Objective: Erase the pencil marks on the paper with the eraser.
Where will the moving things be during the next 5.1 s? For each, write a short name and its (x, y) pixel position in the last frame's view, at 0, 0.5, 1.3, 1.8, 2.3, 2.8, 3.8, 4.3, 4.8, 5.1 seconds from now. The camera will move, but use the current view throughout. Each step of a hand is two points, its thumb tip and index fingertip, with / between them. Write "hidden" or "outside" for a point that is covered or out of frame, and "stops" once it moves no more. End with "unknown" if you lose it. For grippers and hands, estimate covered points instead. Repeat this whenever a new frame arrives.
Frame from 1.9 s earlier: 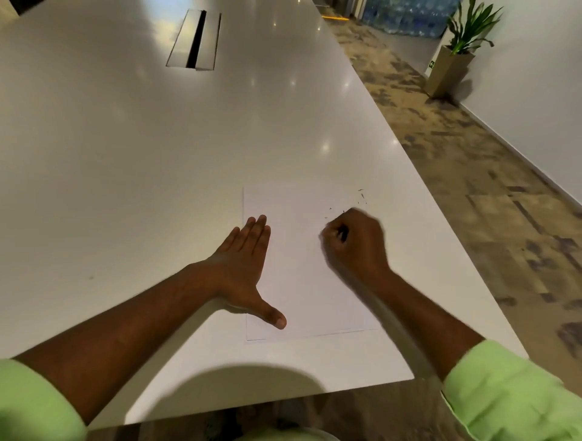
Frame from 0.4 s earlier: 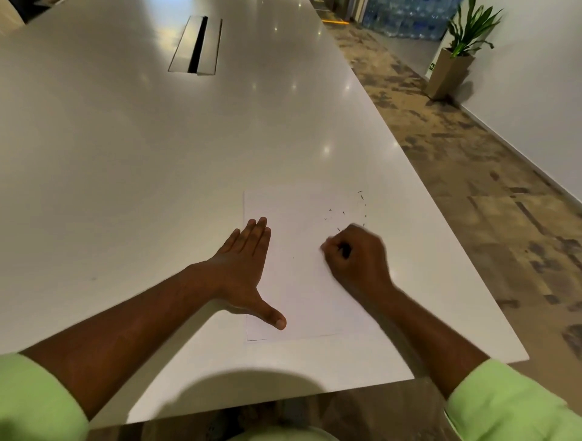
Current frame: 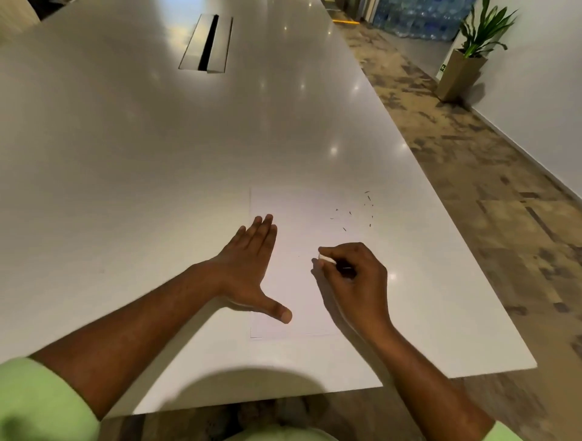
small white eraser: (326, 258) (307, 282) (303, 284) (280, 292) (303, 252) (301, 249) (286, 244) (302, 230) (298, 243) (345, 210)
left hand: (294, 315)/(273, 224) (293, 317)/(273, 224) (287, 326)/(274, 225) stops
right hand: (324, 262)/(323, 251) (306, 286)/(305, 278) (309, 282)/(310, 289) (283, 295)/(286, 302) (307, 259)/(310, 269) (310, 249)/(313, 260) (297, 246)/(296, 254) (306, 239)/(305, 248) (308, 242)/(307, 252) (353, 212)/(349, 220)

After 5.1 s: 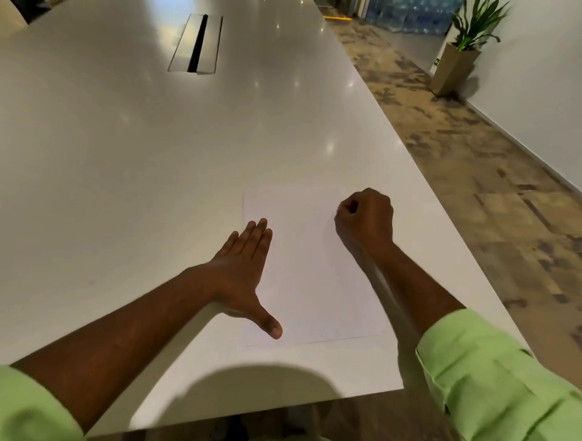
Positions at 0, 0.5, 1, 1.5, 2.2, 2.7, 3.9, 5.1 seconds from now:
small white eraser: (339, 211) (330, 205) (328, 208) (301, 213) (314, 210) (339, 214) (295, 275) (318, 245)
right hand: (347, 213)/(344, 222) (341, 206)/(340, 216) (326, 213)/(323, 220) (310, 215)/(305, 222) (330, 208)/(326, 215) (349, 215)/(347, 223) (305, 273)/(310, 285) (323, 243)/(311, 249)

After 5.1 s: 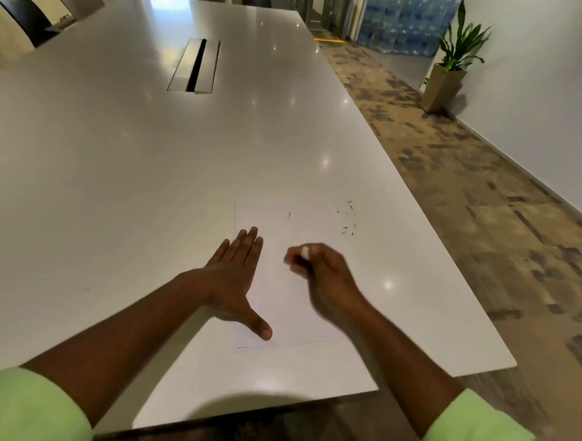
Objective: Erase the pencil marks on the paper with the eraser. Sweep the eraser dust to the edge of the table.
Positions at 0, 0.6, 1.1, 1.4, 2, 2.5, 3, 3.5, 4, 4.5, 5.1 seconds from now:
small white eraser: (305, 252) (291, 207) (355, 192) (312, 199) (348, 204) (358, 213) (376, 216) (332, 182) (312, 177) stops
left hand: (273, 335)/(259, 236) (273, 334)/(257, 234) (272, 332)/(257, 234) (271, 333)/(257, 234) (279, 317)/(258, 235) (272, 277)/(259, 234) (273, 277)/(259, 234) (268, 273)/(256, 237) stops
right hand: (309, 249)/(298, 256) (280, 207)/(272, 216) (334, 189)/(334, 187) (298, 200)/(298, 203) (331, 205)/(332, 201) (349, 211)/(348, 210) (363, 215)/(360, 212) (316, 184)/(320, 181) (314, 181)/(321, 191) (325, 209)/(320, 199) (323, 236)/(338, 211)

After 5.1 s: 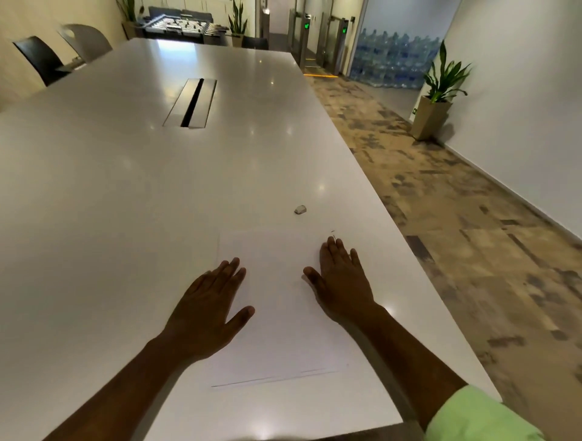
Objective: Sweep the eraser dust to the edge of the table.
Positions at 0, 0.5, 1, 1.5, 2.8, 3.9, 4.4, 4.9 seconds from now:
left hand: (249, 304)/(241, 264) (264, 285)/(239, 294) (260, 288)/(240, 281) (259, 287)/(244, 261) (266, 278)/(259, 255) (306, 284)/(289, 259) stops
right hand: (304, 266)/(321, 241) (317, 242)/(330, 221) (325, 251)/(330, 227) (316, 261)/(323, 235) (338, 284)/(344, 256) (361, 278)/(366, 251) (348, 276)/(356, 248) (394, 272)/(398, 248)

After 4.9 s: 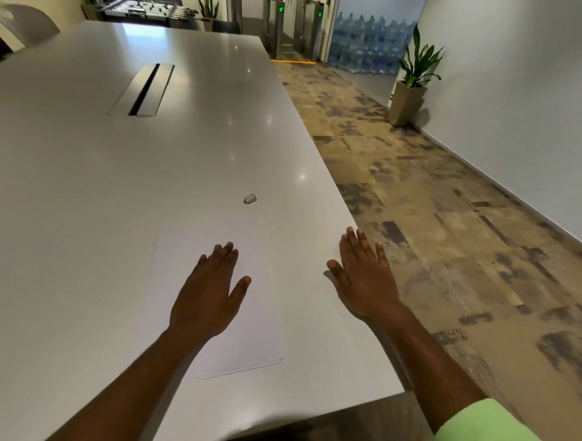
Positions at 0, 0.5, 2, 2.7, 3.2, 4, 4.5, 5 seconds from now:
left hand: (244, 277)/(232, 252) (244, 276)/(232, 251) (246, 275)/(233, 251) (245, 276)/(233, 251) (243, 275)/(232, 252) (237, 283)/(233, 282) (291, 284)/(276, 262) (402, 292)/(379, 263)
right hand: (334, 259)/(345, 234) (333, 265)/(344, 235) (269, 293)/(277, 256) (285, 252)/(307, 229) (303, 253)/(328, 232) (294, 274)/(312, 247) (340, 287)/(333, 250) (426, 286)/(404, 257)

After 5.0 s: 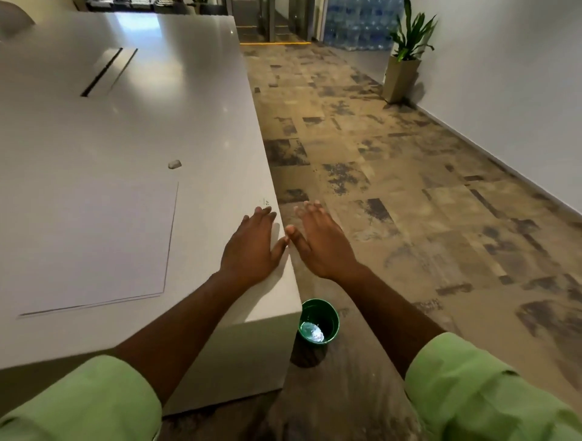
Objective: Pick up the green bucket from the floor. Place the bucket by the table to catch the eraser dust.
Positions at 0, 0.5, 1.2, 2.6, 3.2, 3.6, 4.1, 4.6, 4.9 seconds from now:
green plastic bucket: (317, 322) (317, 322) (332, 306) (325, 300) (342, 256) (347, 239) (309, 227) (306, 228) (312, 228)
left hand: (286, 236)/(272, 212) (352, 256)/(336, 234) (335, 309)/(321, 308) (310, 316)/(306, 312) (323, 281)/(319, 277) (335, 253)/(322, 248) (269, 211)/(259, 202) (298, 206)/(266, 188) (320, 207)/(297, 186)
right hand: (290, 224)/(298, 207) (352, 243)/(353, 237) (341, 296)/(345, 293) (349, 300)/(348, 296) (372, 269)/(367, 260) (367, 261)/(360, 251) (327, 251)/(324, 240) (319, 253)/(318, 244) (322, 254)/(320, 242)

